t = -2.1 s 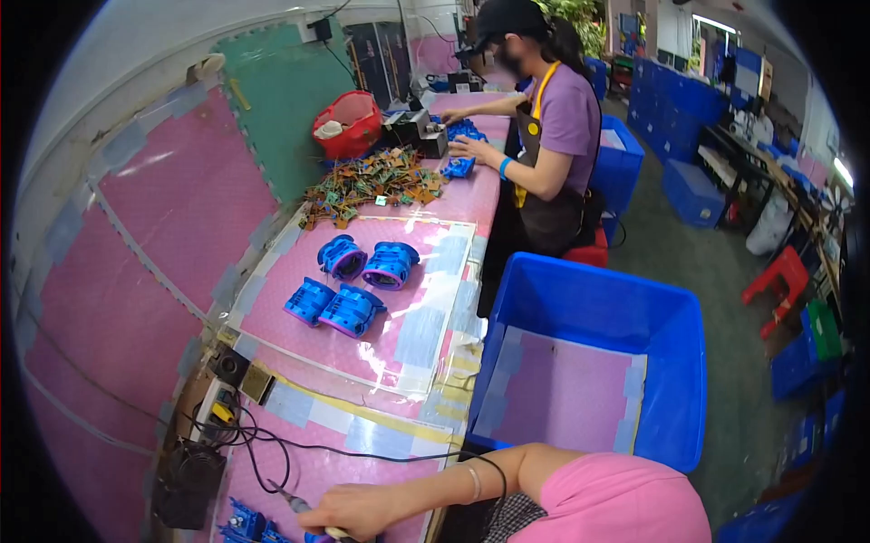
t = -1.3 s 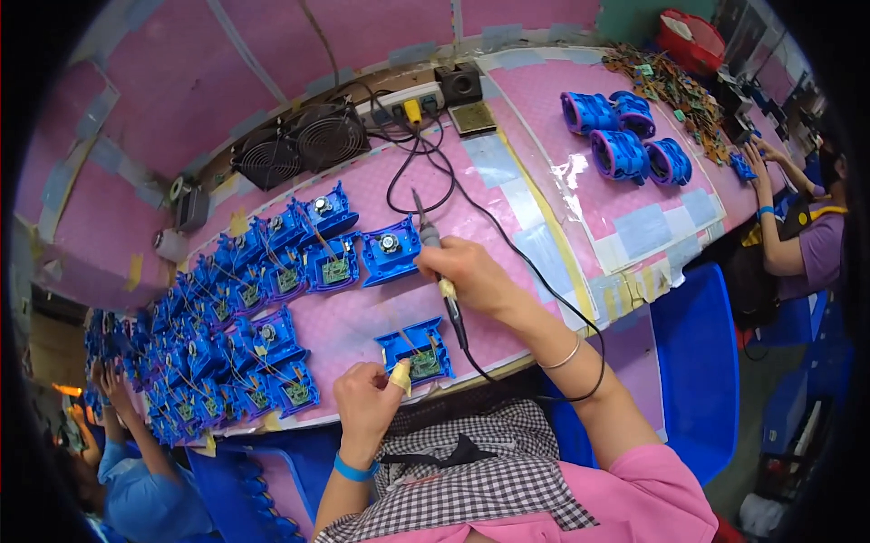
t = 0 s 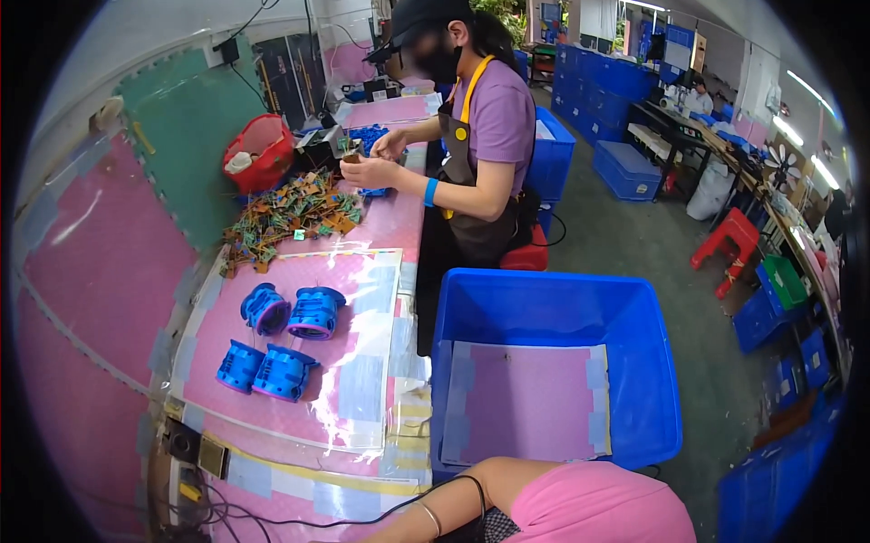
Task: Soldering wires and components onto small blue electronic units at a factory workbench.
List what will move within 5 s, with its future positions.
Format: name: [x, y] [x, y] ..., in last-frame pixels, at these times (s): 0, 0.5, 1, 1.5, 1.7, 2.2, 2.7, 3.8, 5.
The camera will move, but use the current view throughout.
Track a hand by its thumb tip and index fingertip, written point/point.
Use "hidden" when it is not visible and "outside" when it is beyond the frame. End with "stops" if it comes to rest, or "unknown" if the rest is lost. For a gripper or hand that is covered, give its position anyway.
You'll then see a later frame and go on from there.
soldering iron: [322, 541] outside [327, 522] outside outside outside outside stops
right hand: outside outside [306, 539]/[287, 536] outside outside outside outside stops

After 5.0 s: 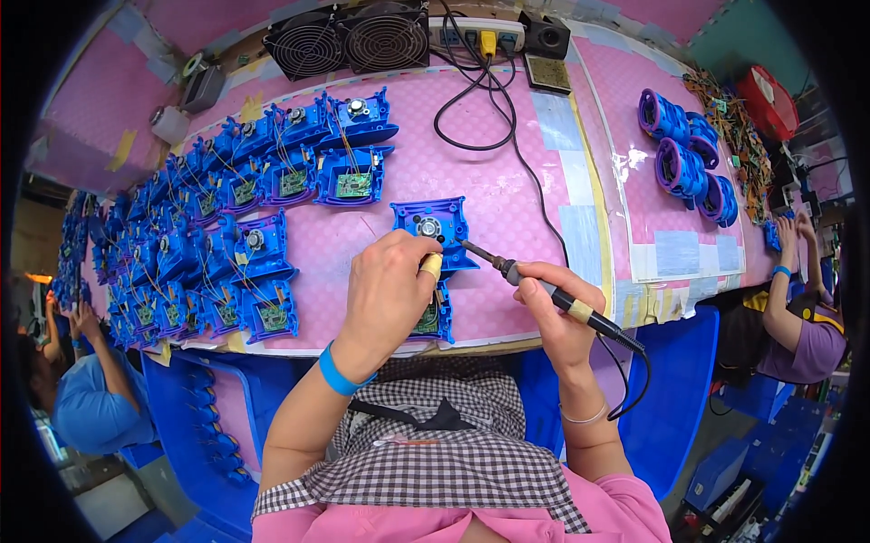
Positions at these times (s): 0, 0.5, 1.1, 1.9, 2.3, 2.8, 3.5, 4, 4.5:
soldering iron: [548, 291] [556, 295] [562, 296] [564, 298] [562, 288] [531, 290] [530, 292] [552, 292] [594, 284]
left hand: [429, 262]/[434, 246] [429, 262]/[434, 246] [429, 261]/[434, 245] [427, 263]/[432, 247] [386, 254]/[376, 239] [414, 257]/[416, 243] stops
right hand: [524, 282]/[522, 266] [534, 286]/[531, 272] [544, 288]/[540, 270] [544, 294]/[550, 275] [539, 289]/[551, 265] [507, 285]/[510, 267] [505, 285]/[506, 268] [534, 285]/[535, 270] [593, 280]/[588, 262]

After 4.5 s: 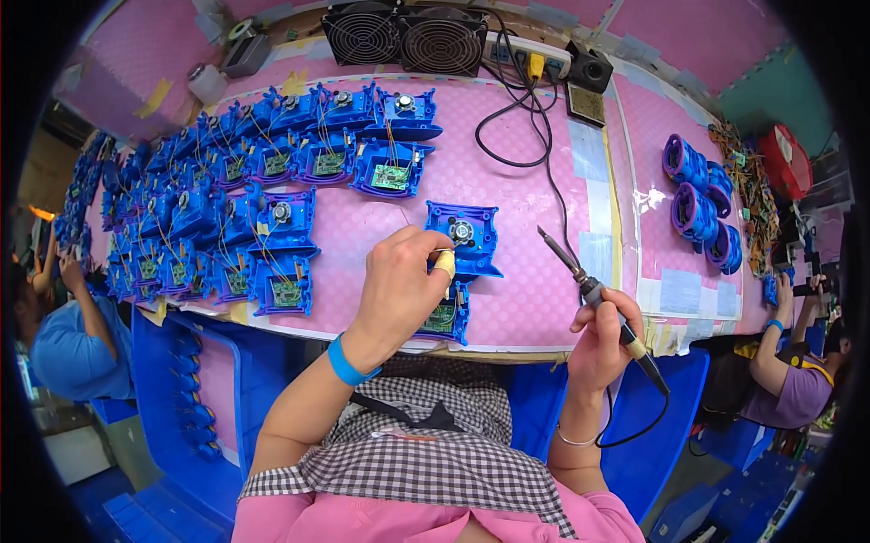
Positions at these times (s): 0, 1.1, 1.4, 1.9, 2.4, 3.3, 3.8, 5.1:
soldering iron: [605, 307] [596, 273] [600, 263] [681, 296] [698, 265] [554, 236] [566, 306] [532, 315]
blue shell with speaker: [462, 236] [399, 227] [100, 232] hidden hidden hidden hidden hidden
blue shell with circuit board: [439, 314] [371, 293] [106, 272] hidden hidden hidden hidden hidden
blue shell with speaker: [697, 213] [697, 213] [697, 213] [697, 213] [701, 233] [507, 197] [454, 239] [454, 239]
blue shell with circuit board: [688, 219] [688, 219] [688, 219] [688, 219] [690, 236] [421, 316] [434, 314] [434, 314]
left hand: [438, 261]/[445, 246] [363, 310]/[374, 281] [111, 272]/[112, 255] [113, 260]/[122, 257] [314, 265]/[353, 309] [401, 319]/[374, 330] [393, 306]/[370, 309] [424, 260]/[432, 247]
right hand: [604, 303]/[602, 286] [593, 263]/[584, 251] [598, 255]/[588, 243] [676, 254]/[670, 248] [683, 236]/[699, 243] [534, 230]/[546, 233] [535, 308]/[535, 299] [507, 308]/[510, 288]

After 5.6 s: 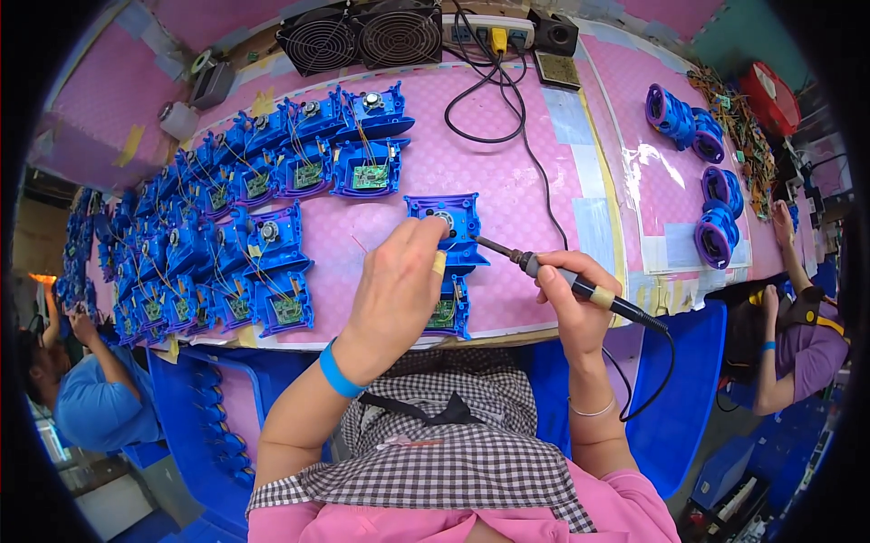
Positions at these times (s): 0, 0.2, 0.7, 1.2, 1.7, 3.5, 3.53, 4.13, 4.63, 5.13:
soldering iron: [565, 278] [558, 277] [564, 283] [562, 280] [561, 282] [585, 288] [585, 287] [565, 289] [539, 281] [574, 284]
left hand: [433, 257]/[440, 233] [440, 250]/[447, 230] [400, 239]/[397, 226] [426, 244]/[423, 234] [446, 254]/[448, 241] [446, 254]/[446, 242] [445, 254]/[446, 242] [426, 246]/[421, 234] [426, 254]/[428, 240] [426, 254]/[429, 241]
right hand: [542, 270]/[541, 257] [534, 271]/[533, 260] [538, 271]/[537, 261] [536, 271]/[538, 261] [536, 273]/[537, 264] [564, 275]/[561, 263] [564, 276]/[561, 263] [541, 279]/[541, 267] [511, 274]/[514, 261] [549, 274]/[548, 263]

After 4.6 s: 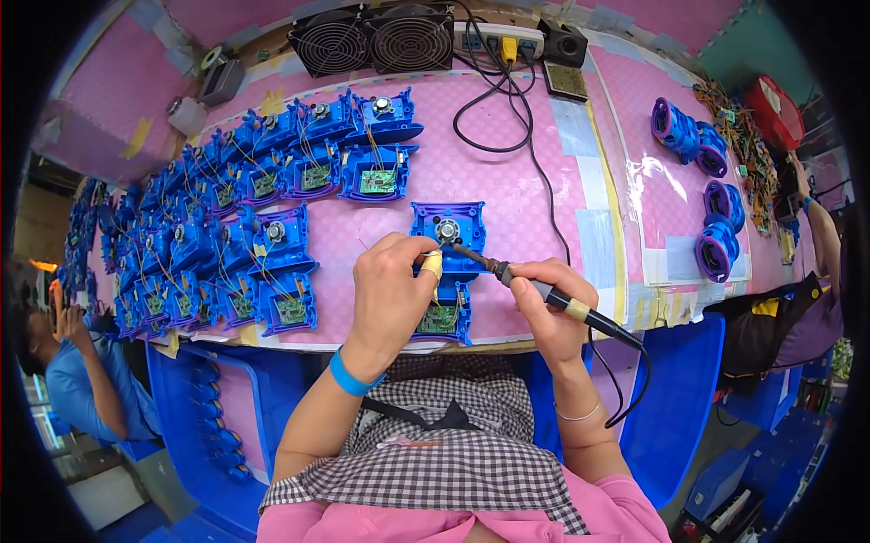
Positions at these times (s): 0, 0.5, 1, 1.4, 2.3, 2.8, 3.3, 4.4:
soldering iron: [541, 291] [575, 294] [647, 267] [637, 222] [589, 242] [492, 308] [573, 290] [601, 294]
blue shell with speaker: [449, 235] [449, 235] [449, 235] [450, 231] [198, 160] [206, 152] [206, 152] hidden
blue shell with circuit board: [439, 314] [439, 314] [439, 314] [445, 301] [170, 191] stops
left hand: [430, 260]/[433, 246] [431, 260]/[434, 247] [428, 259]/[432, 245] [478, 298]/[452, 286] [180, 185]/[174, 176] [383, 341]/[345, 231] [439, 341]/[427, 302] unknown
right hand: [514, 282]/[517, 269] [551, 283]/[550, 273] [660, 263]/[646, 246] [640, 208]/[629, 196] [580, 225]/[575, 217] [454, 320]/[467, 286] [520, 263]/[534, 269] [665, 299]/[594, 292]

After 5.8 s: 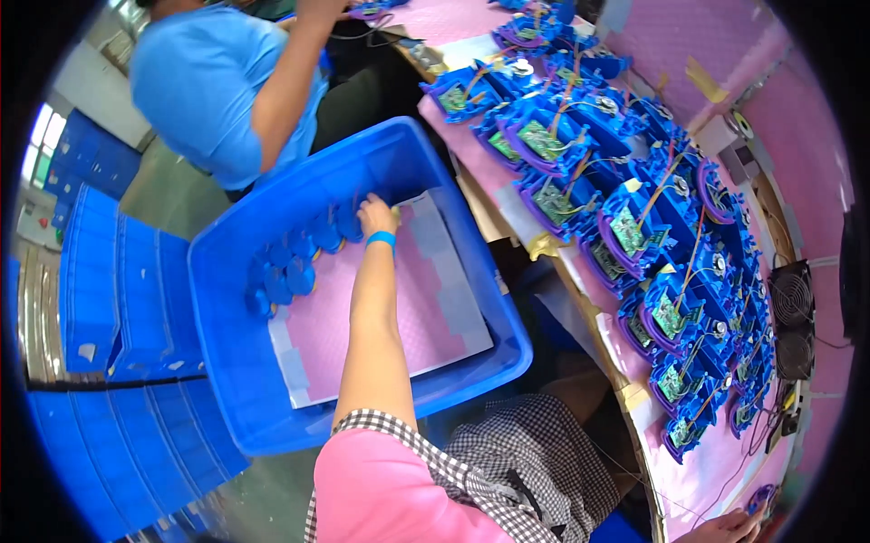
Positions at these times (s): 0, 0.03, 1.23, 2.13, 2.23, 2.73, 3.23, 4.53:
soldering iron: [759, 513] [758, 515] [731, 529] [741, 539] [743, 541] [743, 539] hidden hidden
large blue plastic bin: [360, 292] [360, 292] [381, 341] [370, 309] [369, 310] [370, 309] [381, 323] [373, 324]
left hand: [390, 212]/[372, 200] [390, 211]/[372, 199] [363, 389]/[360, 381] [379, 384]/[394, 366] [378, 385]/[393, 366] [375, 388]/[390, 368] [374, 378]/[400, 371] [418, 251]/[408, 230]
right hand: [754, 511]/[758, 505] [754, 514]/[758, 507] [744, 505]/[734, 514] [754, 511]/[760, 495] [758, 513]/[762, 499] [761, 508]/[753, 505] [764, 513]/[775, 491] outside

